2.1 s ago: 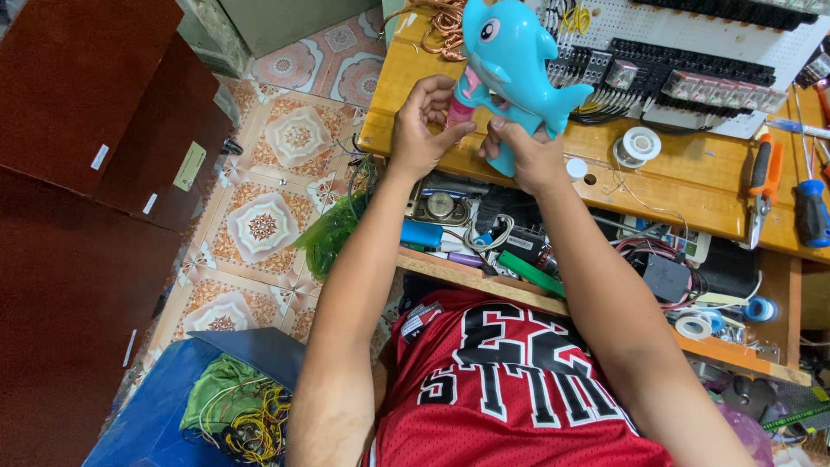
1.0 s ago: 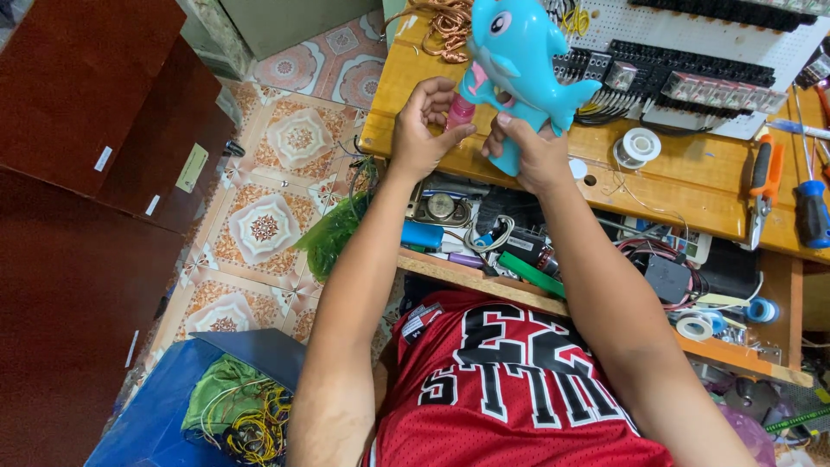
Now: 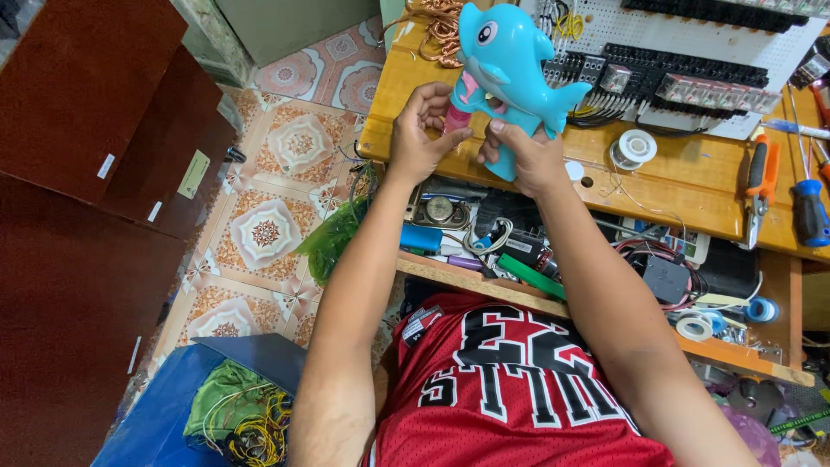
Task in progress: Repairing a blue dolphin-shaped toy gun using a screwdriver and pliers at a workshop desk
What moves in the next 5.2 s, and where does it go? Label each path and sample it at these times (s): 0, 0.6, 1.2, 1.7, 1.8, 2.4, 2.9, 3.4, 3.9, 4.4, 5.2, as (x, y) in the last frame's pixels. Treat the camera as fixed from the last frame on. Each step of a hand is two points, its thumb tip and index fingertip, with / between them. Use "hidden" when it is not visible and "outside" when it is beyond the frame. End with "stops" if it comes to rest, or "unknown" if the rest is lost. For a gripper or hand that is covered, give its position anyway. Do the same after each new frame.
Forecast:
left hand: (472, 130)/(451, 91) (471, 125)/(458, 94) (470, 109)/(473, 101) (472, 108)/(474, 104) (472, 109)/(474, 104) (472, 108)/(475, 103) (472, 109)/(474, 104) (472, 110)/(474, 105) (472, 110)/(473, 106) (481, 134)/(464, 85) (473, 137)/(467, 97)

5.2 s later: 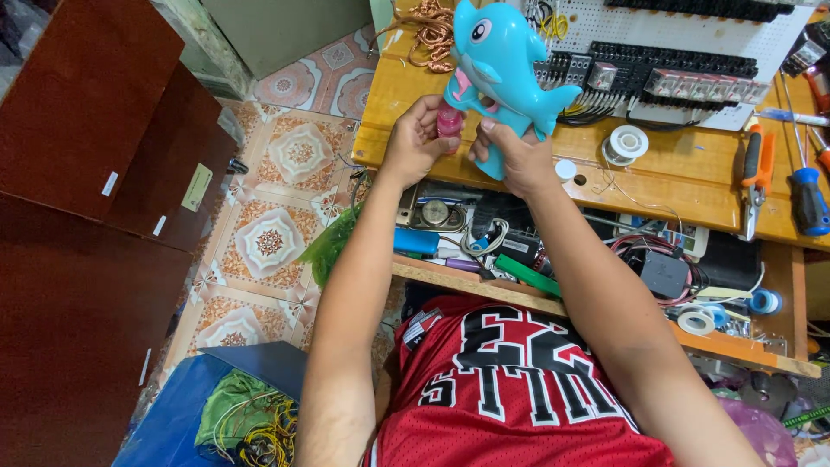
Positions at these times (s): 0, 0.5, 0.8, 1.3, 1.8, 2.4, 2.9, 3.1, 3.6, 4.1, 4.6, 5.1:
blue dolphin-shaped toy gun: (506, 74) (497, 79) (497, 79) (494, 79) (487, 83) (472, 92) (473, 94) (470, 96) (484, 86) (481, 81) (534, 30) (555, 22)
small pink bottle: (449, 125) (449, 126) (449, 126) (447, 126) (445, 128) (444, 127) (444, 128) (439, 129) (445, 122) (438, 123) (468, 89) (471, 70)
left hand: (464, 141)/(455, 101) (464, 142)/(451, 103) (465, 140)/(451, 103) (464, 137)/(450, 102) (464, 134)/(450, 101) (462, 131)/(444, 96) (460, 130)/(446, 91) (456, 132)/(447, 90) (462, 132)/(450, 92) (456, 125)/(451, 95) (388, 98)/(399, 79) (396, 98)/(401, 78)
right hand: (475, 122)/(481, 125) (474, 125)/(475, 131) (474, 126)/(473, 127) (472, 127)/(473, 135) (466, 130)/(472, 156) (460, 133)/(463, 158) (461, 134)/(465, 156) (461, 137)/(465, 158) (468, 131)/(471, 156) (465, 128)/(469, 160) (506, 85)/(502, 91) (548, 58)/(535, 51)

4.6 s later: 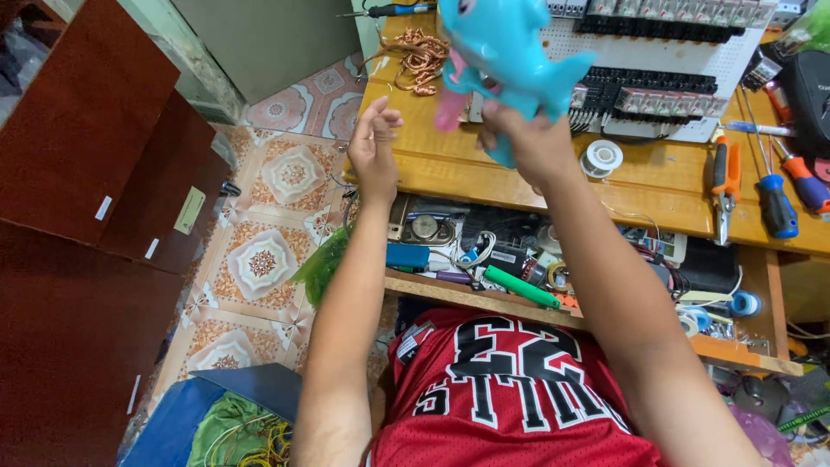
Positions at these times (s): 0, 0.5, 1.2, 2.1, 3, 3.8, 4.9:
blue dolphin-shaped toy gun: (508, 54) (527, 47) (418, 64) (434, 59) (412, 78) (422, 71) (425, 71)
small pink bottle: (450, 109) (453, 91) (365, 138) (370, 121) (375, 144) (382, 137) (384, 136)
left hand: (376, 119)/(386, 101) (384, 118)/(389, 100) (392, 117)/(403, 134) (393, 125)/(402, 133) (394, 130)/(396, 119) (395, 126)/(389, 104) (398, 123)/(386, 102)
right hand: (485, 104)/(482, 110) (523, 79)/(511, 73) (407, 109)/(403, 106) (412, 96)/(417, 97) (406, 127)/(412, 126) (412, 121)/(415, 117) (416, 120)/(420, 118)

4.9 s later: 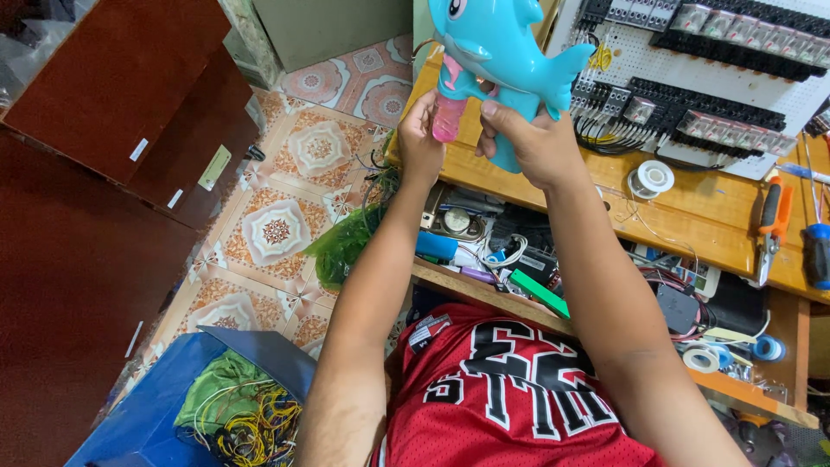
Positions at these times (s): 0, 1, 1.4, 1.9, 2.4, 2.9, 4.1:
blue dolphin-shaped toy gun: (504, 57) (502, 60) (491, 70) (503, 63) (495, 71) (499, 67) (524, 73)
small pink bottle: (447, 118) (449, 121) (443, 141) (443, 144) (442, 154) (444, 149) (461, 142)
left hand: (452, 109)/(442, 87) (449, 106)/(444, 88) (450, 111)/(445, 94) (450, 108)/(444, 90) (446, 108)/(448, 95) (448, 108)/(447, 92) (437, 101)/(455, 115)
right hand: (485, 106)/(487, 105) (484, 110)/(485, 109) (485, 122)/(484, 116) (506, 112)/(495, 108) (504, 127)/(484, 101) (505, 124)/(486, 111) (520, 125)/(509, 118)

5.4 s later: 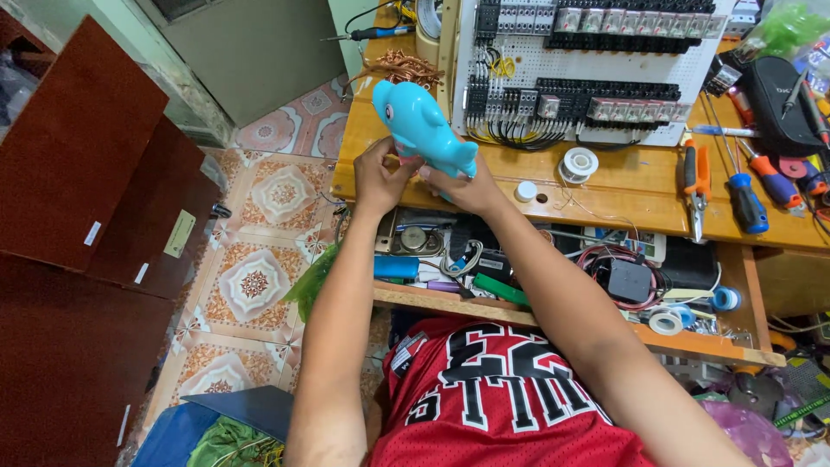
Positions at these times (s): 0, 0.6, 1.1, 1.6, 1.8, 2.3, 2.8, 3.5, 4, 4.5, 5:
blue dolphin-shaped toy gun: (424, 130) (427, 129) (424, 132) (426, 129) (429, 127) (434, 123) (456, 102) (456, 89) (461, 74) (462, 78) (471, 75)
left hand: (421, 160)/(409, 149) (427, 163)/(405, 143) (425, 164)/(393, 126) (423, 161)/(387, 123) (418, 161)/(389, 121) (422, 166)/(393, 121) (421, 167)/(393, 120) (421, 168)/(395, 121) (421, 169)/(394, 121) (422, 170)/(393, 120) (394, 164)/(378, 114)
right hand: (415, 167)/(413, 162) (427, 169)/(427, 178) (426, 169)/(426, 178) (424, 169)/(426, 178) (426, 168)/(426, 178) (428, 164)/(426, 173) (438, 148)/(441, 157) (430, 129)/(431, 156) (434, 115)/(434, 139) (440, 113)/(443, 132) (468, 84)/(448, 79)

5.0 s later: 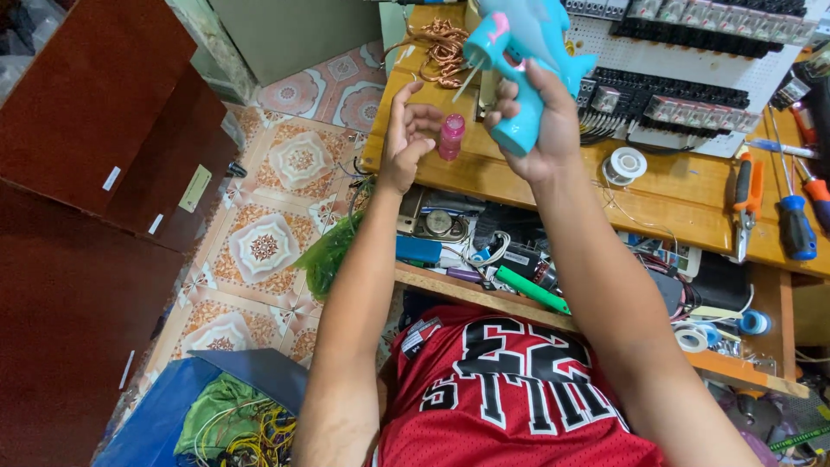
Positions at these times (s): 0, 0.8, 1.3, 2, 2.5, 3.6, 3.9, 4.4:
blue dolphin-shaped toy gun: (532, 54) (495, 67) (469, 66) (487, 64) (496, 64) (497, 69) stops
left hand: (431, 142)/(421, 86) (427, 137)/(419, 85) (427, 131)/(419, 85) (429, 138)/(422, 86) (429, 139)/(426, 88) (425, 130)/(423, 86) (411, 154)/(415, 86) (420, 150)/(410, 85)
right hand: (528, 65)/(504, 57) (533, 79)/(492, 103) (500, 87)/(448, 92) (513, 84)/(483, 92) (521, 85)/(492, 88) (514, 93)/(487, 95) (501, 97)/(473, 91) (497, 99)/(470, 93)

